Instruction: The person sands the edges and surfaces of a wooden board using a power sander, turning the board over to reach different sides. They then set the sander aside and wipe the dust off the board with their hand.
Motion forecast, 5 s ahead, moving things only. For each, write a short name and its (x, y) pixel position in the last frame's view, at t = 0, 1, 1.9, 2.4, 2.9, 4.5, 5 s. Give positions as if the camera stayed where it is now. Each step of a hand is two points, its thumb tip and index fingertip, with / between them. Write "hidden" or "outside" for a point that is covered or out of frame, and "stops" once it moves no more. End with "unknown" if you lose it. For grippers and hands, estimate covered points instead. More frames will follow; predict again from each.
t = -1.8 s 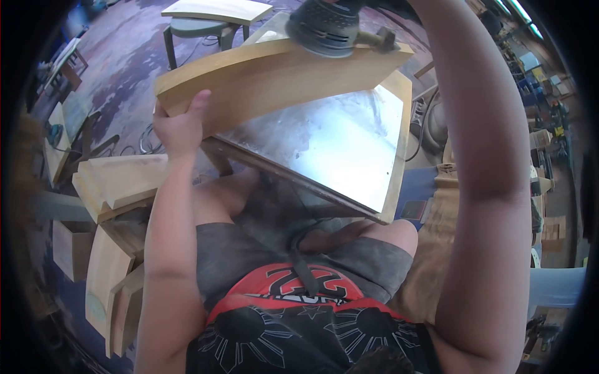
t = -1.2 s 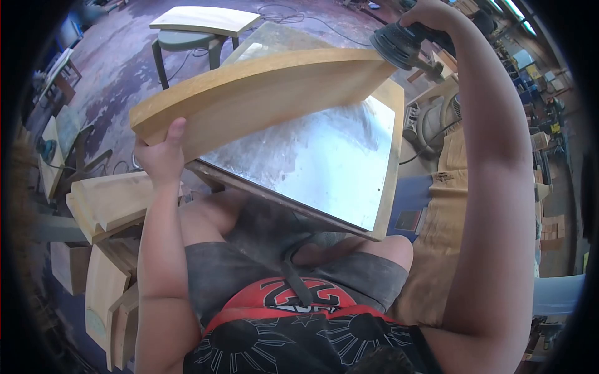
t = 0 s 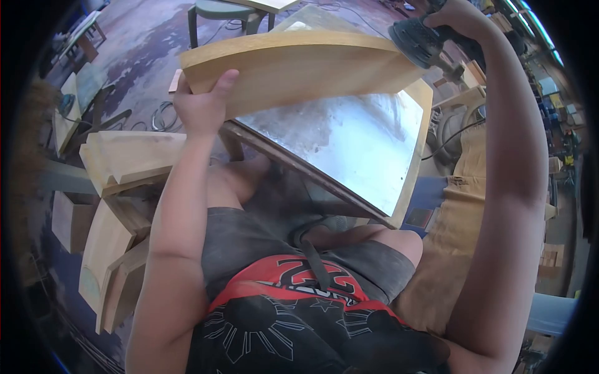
teal orbital power sander: (419, 39) (192, 45) (205, 42) hidden hidden hidden hidden
right hand: (429, 23)/outside (182, 6)/outside (201, 1)/outside unknown

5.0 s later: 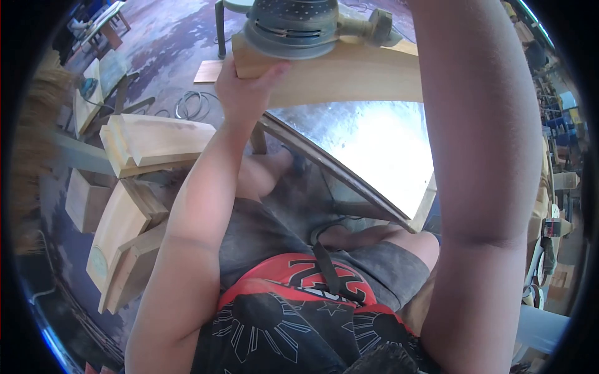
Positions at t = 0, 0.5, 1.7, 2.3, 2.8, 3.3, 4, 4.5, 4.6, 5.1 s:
curved wooden board: hidden (347, 75) (337, 73) (346, 74) (353, 75) (368, 80) (369, 74) (387, 76) (390, 76) (392, 73)
teal orbital power sander: hidden (380, 27) (220, 31) (320, 17) (385, 24) (398, 30) (454, 53) (476, 65) (478, 66) (484, 72)

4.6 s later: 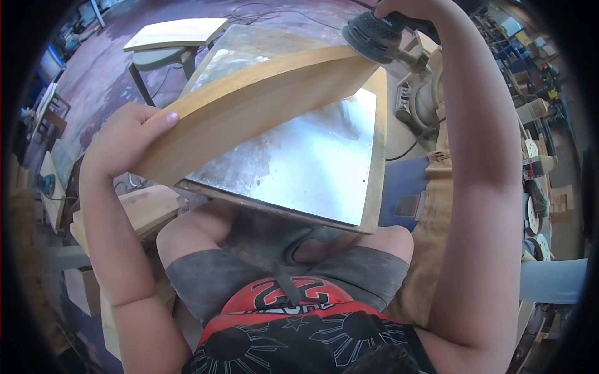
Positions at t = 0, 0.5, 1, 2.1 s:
curved wooden board: (262, 103) (259, 102) (251, 109) (239, 122)
teal orbital power sander: (375, 35) (391, 36) (375, 34) (325, 40)
left hand: (175, 116)/(162, 134) (175, 120)/(162, 132) (175, 122)/(166, 130) (159, 107)/(153, 116)
right hand: (384, 15)/outside (397, 18)/(406, 7) (378, 12)/outside (325, 9)/outside

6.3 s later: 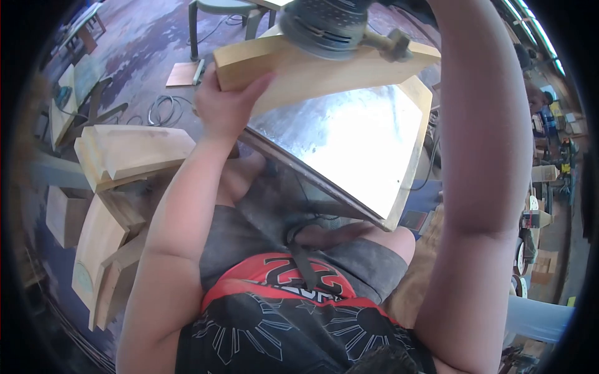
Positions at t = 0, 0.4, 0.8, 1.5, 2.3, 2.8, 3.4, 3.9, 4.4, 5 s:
curved wooden board: (323, 73) (323, 68) (322, 62) (314, 78) (336, 69) (345, 65) (334, 66) (319, 68) (318, 76) (319, 77)
teal orbital power sander: (326, 24) (397, 31) (423, 40) (331, 30) (431, 45) (450, 55) (445, 53) (409, 41) (272, 35) (285, 18)
left hand: (271, 75)/(239, 62) (270, 73)/(240, 60) (272, 74)/(242, 61) (260, 73)/(233, 58) (251, 73)/(228, 61) (264, 72)/(240, 49) (260, 74)/(236, 52) (270, 72)/(240, 63) (269, 74)/(241, 64) (270, 79)/(238, 64)
right hand: outside (416, 12)/outside (434, 22)/outside (349, 11)/outside (442, 33)/(446, 24) (459, 41)/(463, 32) (454, 40)/(456, 24) (422, 20)/outside outside outside

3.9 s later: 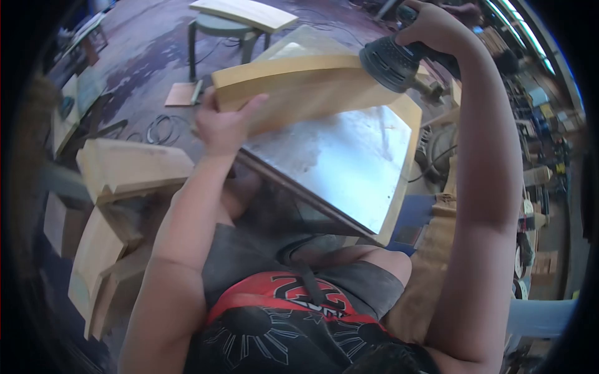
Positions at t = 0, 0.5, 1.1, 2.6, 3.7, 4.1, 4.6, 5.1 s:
curved wooden board: (309, 92) (308, 99) (309, 100) (336, 140) (380, 172) stops
teal orbital power sander: (393, 61) (264, 63) (275, 48) (451, 194) (424, 192) stops
left hand: (264, 96)/(236, 87) (263, 98)/(237, 88) (264, 102)/(235, 88) (276, 70)/(259, 77) (377, 167)/(393, 136) stops
right hand: (403, 40)/(414, 8) (261, 26)/outside (281, 9)/outside (460, 201)/(469, 198) (437, 197)/(439, 188) stops

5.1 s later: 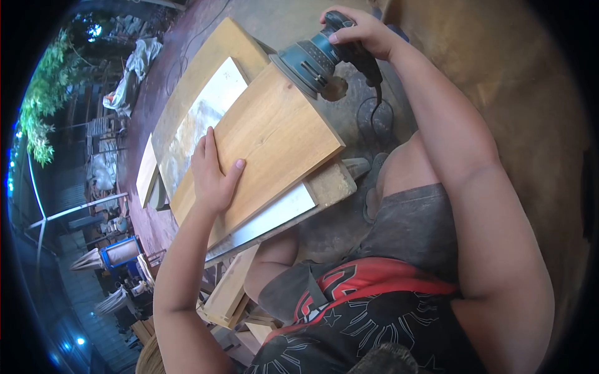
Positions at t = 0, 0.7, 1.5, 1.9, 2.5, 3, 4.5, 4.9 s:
curved wooden board: (257, 150) (259, 147) (278, 147) (280, 143) (278, 142) (277, 141) hidden hidden
teal orbital power sander: (312, 61) (312, 61) (312, 61) (313, 64) (329, 79) (325, 69) (325, 81) (324, 78)
left hand: (241, 162)/(208, 131) (241, 162)/(208, 130) (289, 198)/(259, 126) (287, 194)/(260, 127) unknown
right hand: (335, 37)/(322, 24) (330, 39)/(319, 23) (331, 38)/(327, 31) (333, 38)/(328, 27) (351, 57)/(343, 39) (346, 40)/(347, 31) (353, 40)/(352, 30) (349, 39)/(347, 30)

